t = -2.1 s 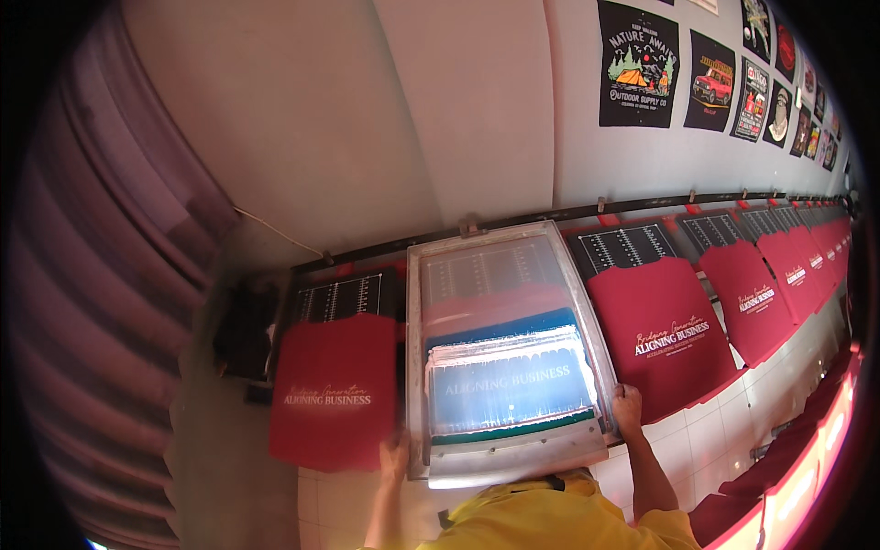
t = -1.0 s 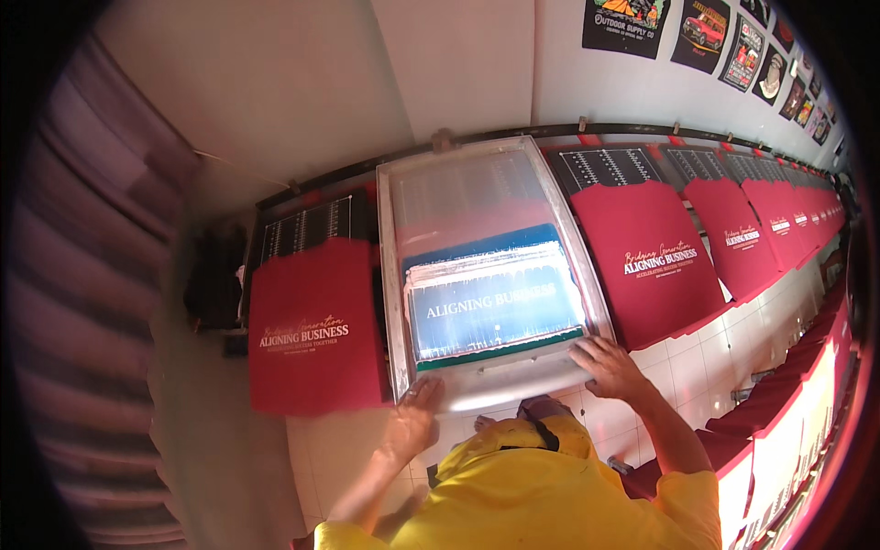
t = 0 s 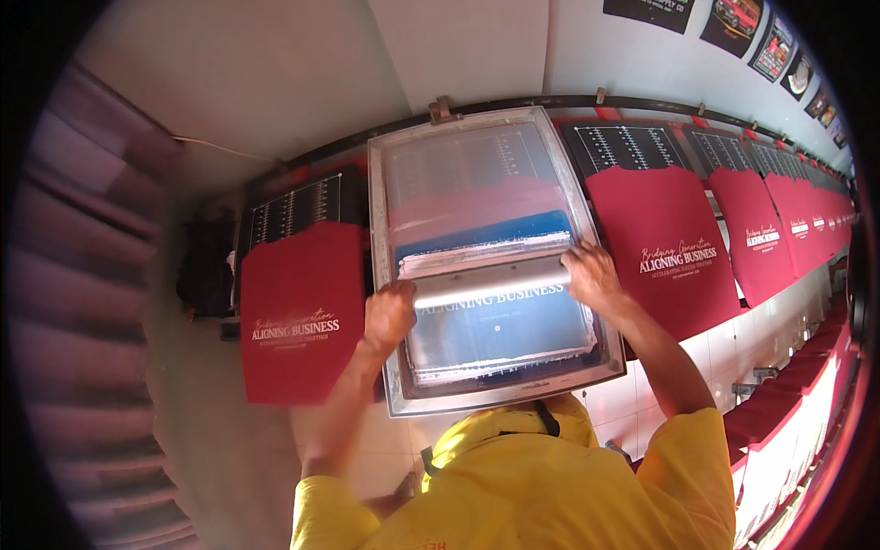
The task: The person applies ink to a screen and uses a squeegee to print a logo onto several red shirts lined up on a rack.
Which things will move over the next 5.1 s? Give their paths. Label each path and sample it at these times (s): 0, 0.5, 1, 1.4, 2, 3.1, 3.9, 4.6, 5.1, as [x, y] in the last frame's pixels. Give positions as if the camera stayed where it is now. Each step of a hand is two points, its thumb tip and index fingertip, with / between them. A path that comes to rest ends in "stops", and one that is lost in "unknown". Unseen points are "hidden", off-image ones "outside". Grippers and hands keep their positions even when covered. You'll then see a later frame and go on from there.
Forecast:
metal squeegee with green blade (white ink): [490, 282] [500, 371] [493, 284] [501, 334] [507, 388] [503, 385] [501, 374] stops
left hand: [404, 300]/[410, 293] [421, 384]/[426, 371] [406, 304]/[413, 291] [405, 347]/[412, 339] [430, 418]/[428, 385] [378, 363]/[383, 364] [373, 355]/[379, 358] [373, 361]/[377, 361] [374, 358]/[374, 355]
right hand: [574, 274]/[569, 263] [590, 364]/[585, 348] [577, 277]/[572, 265] [591, 327]/[585, 304] [559, 403]/[576, 363] [626, 315]/[622, 327] [612, 313]/[606, 319] stops

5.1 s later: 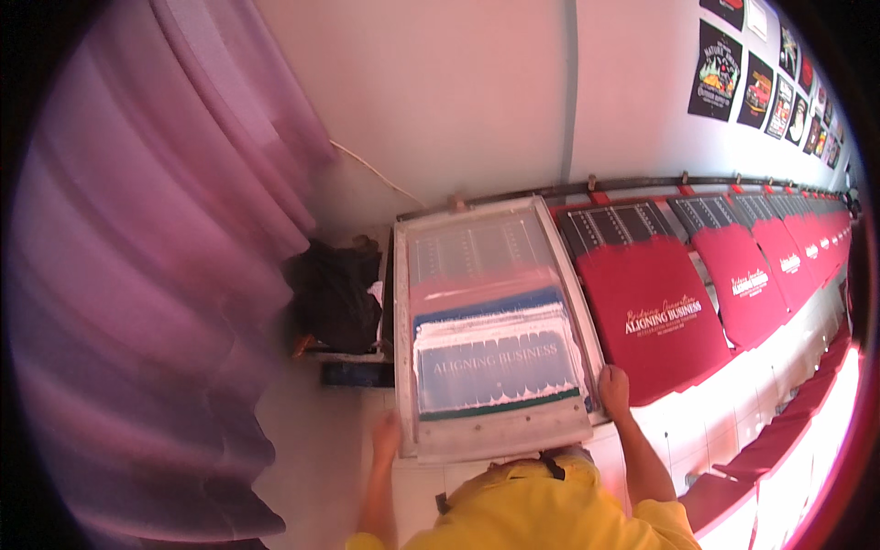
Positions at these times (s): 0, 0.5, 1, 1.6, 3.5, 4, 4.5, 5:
printing screen with white ink: [490, 319] [490, 320] [490, 320] [490, 320] [490, 320] [492, 314] [508, 312] [617, 327]
metal squeegee with green blade (white ink): [503, 429] [502, 426] [509, 428] [490, 337] [504, 427] [505, 425] [509, 437] [547, 482]
left hand: [395, 413]/[395, 411] [430, 461]/[436, 434] [429, 450]/[439, 433] [414, 357]/[422, 345] [437, 455]/[443, 432] [398, 408]/[402, 414] [381, 405]/[385, 411] [458, 373]/[446, 365]
right hand: [607, 368]/[604, 372] [584, 434]/[569, 403] [586, 427]/[580, 408] [565, 335]/[559, 324] [561, 450]/[574, 408] [605, 366]/[603, 361] [624, 379]/[618, 383] [680, 475]/[668, 471]

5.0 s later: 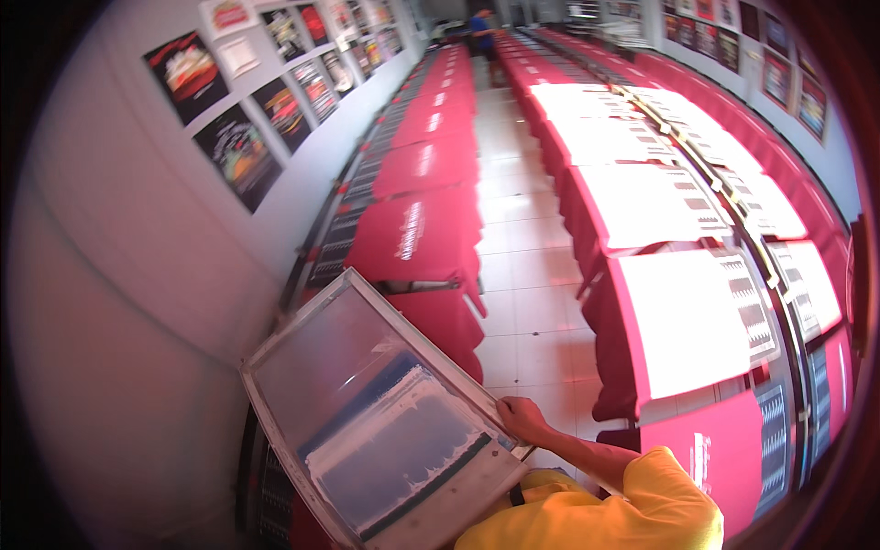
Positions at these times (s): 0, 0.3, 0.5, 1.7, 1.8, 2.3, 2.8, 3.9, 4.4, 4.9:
printing screen with white ink: [374, 410] [426, 390] [477, 396] [770, 422] [778, 409] [822, 361] [825, 348] [851, 295] [841, 287] [824, 248]
metal squeegee with green blade (white ink): [443, 503] [458, 511] [487, 526] outside [731, 539] [794, 482] [813, 451] hidden hidden [845, 309]
left hand: [348, 522]/[347, 523] [334, 506]/[338, 504] [395, 491]/[370, 474] outside/[644, 546] [674, 544]/[650, 527] [757, 462]/[745, 452] [764, 455]/[755, 446] unknown
right hand: [498, 403]/[497, 406] [547, 447]/[545, 443] [584, 477]/[583, 472] [779, 499]/[774, 493] [791, 491]/[786, 485] unknown

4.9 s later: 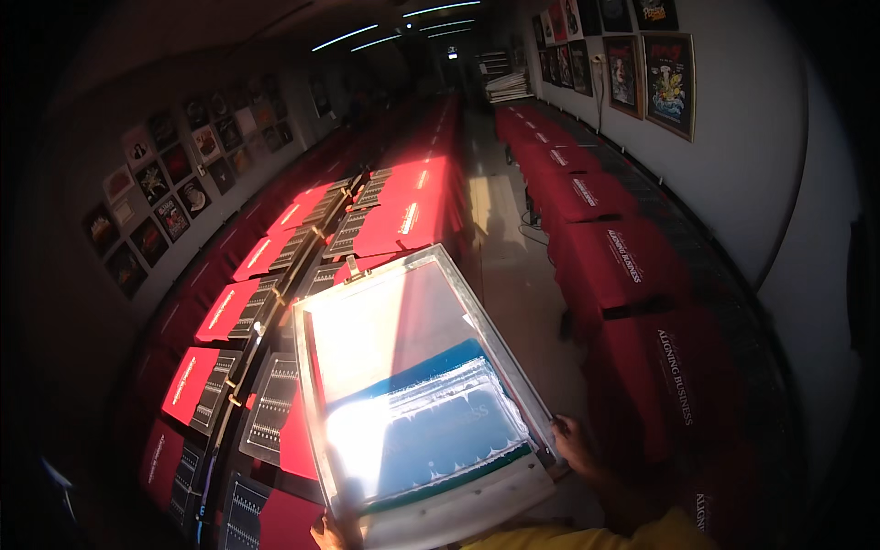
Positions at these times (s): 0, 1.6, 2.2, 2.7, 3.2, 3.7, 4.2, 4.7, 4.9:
printing screen with white ink: [410, 388] [507, 156] [517, 129] [516, 120] [519, 112] [521, 106] [526, 101] [533, 101] [536, 101]
metal squeegee with green blade (white ink): [461, 506] [518, 201] [519, 161] [515, 144] [512, 130] [511, 121] [511, 114] [517, 111] [519, 111]
left hand: [321, 502]/[329, 493] [461, 170]/[462, 176] [475, 140]/[477, 144] [479, 129]/[481, 132] [485, 115]/[487, 118] [489, 109]/[490, 112] [497, 103]/[497, 106] [511, 100]/[511, 103] [515, 100]/[515, 102]
right hand: [560, 426]/[559, 422] [567, 186]/[569, 184] [562, 144]/[562, 149] [547, 128]/[546, 130] [541, 120]/[541, 123] [536, 112]/[537, 113] stops

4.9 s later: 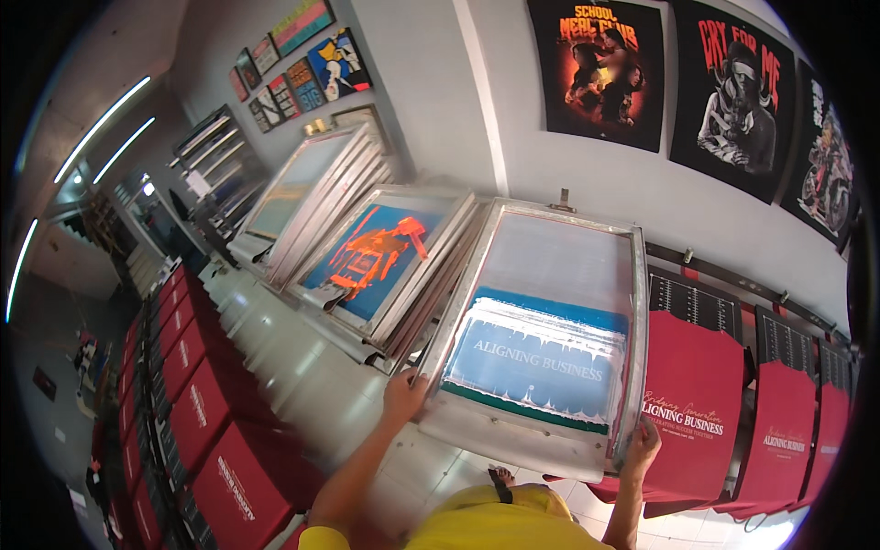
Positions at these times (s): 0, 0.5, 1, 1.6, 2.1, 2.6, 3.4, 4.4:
printing screen with white ink: [545, 324] [534, 313] [530, 312] [524, 307] [511, 292] stops
metal squeegee with green blade (white ink): [514, 430] [496, 404] [489, 404] [480, 397] [482, 391] [482, 391] hidden hidden
left hand: [424, 376]/[416, 371] [427, 343]/[415, 336] [418, 344]/[410, 335] [407, 347]/[398, 333] [385, 385]/[382, 371] [319, 412]/[322, 402] [255, 354]/[258, 347] [239, 227]/[247, 226]
right hand: [638, 428]/[640, 417] [612, 417]/[615, 408] [602, 417]/[605, 408] [591, 418]/[597, 408] [605, 412]/[612, 399] [471, 350]/[469, 335] [298, 326]/[294, 315] [311, 240]/[324, 233]

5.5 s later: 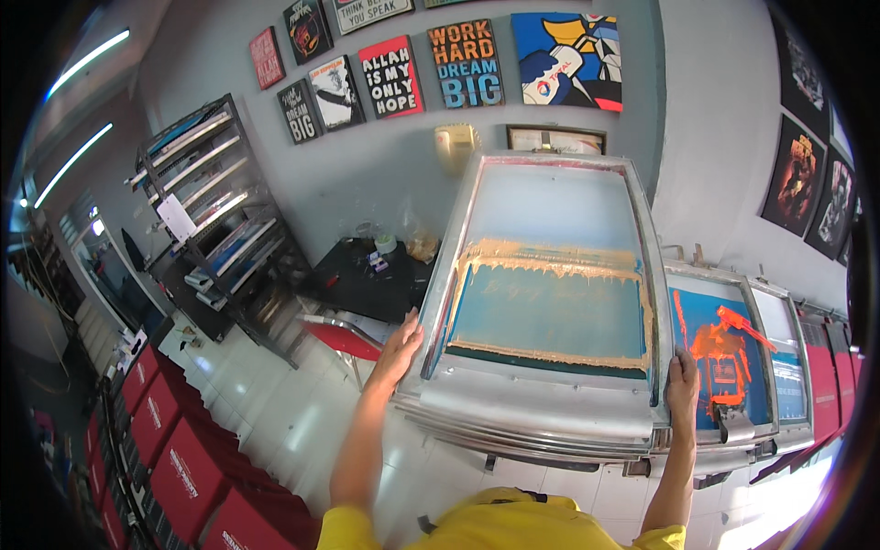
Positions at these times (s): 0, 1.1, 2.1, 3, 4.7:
printing screen with golden ink: [550, 282] [341, 310] [165, 384] [122, 380] [127, 365]
metal squeegee with green blade (golden ink): [536, 388] [289, 428] [205, 427] [164, 395] [157, 346]
left hand: [418, 325]/[418, 312] [253, 381]/[269, 351] [158, 468]/[154, 465] [135, 448]/[139, 450] [150, 371]/[151, 380]

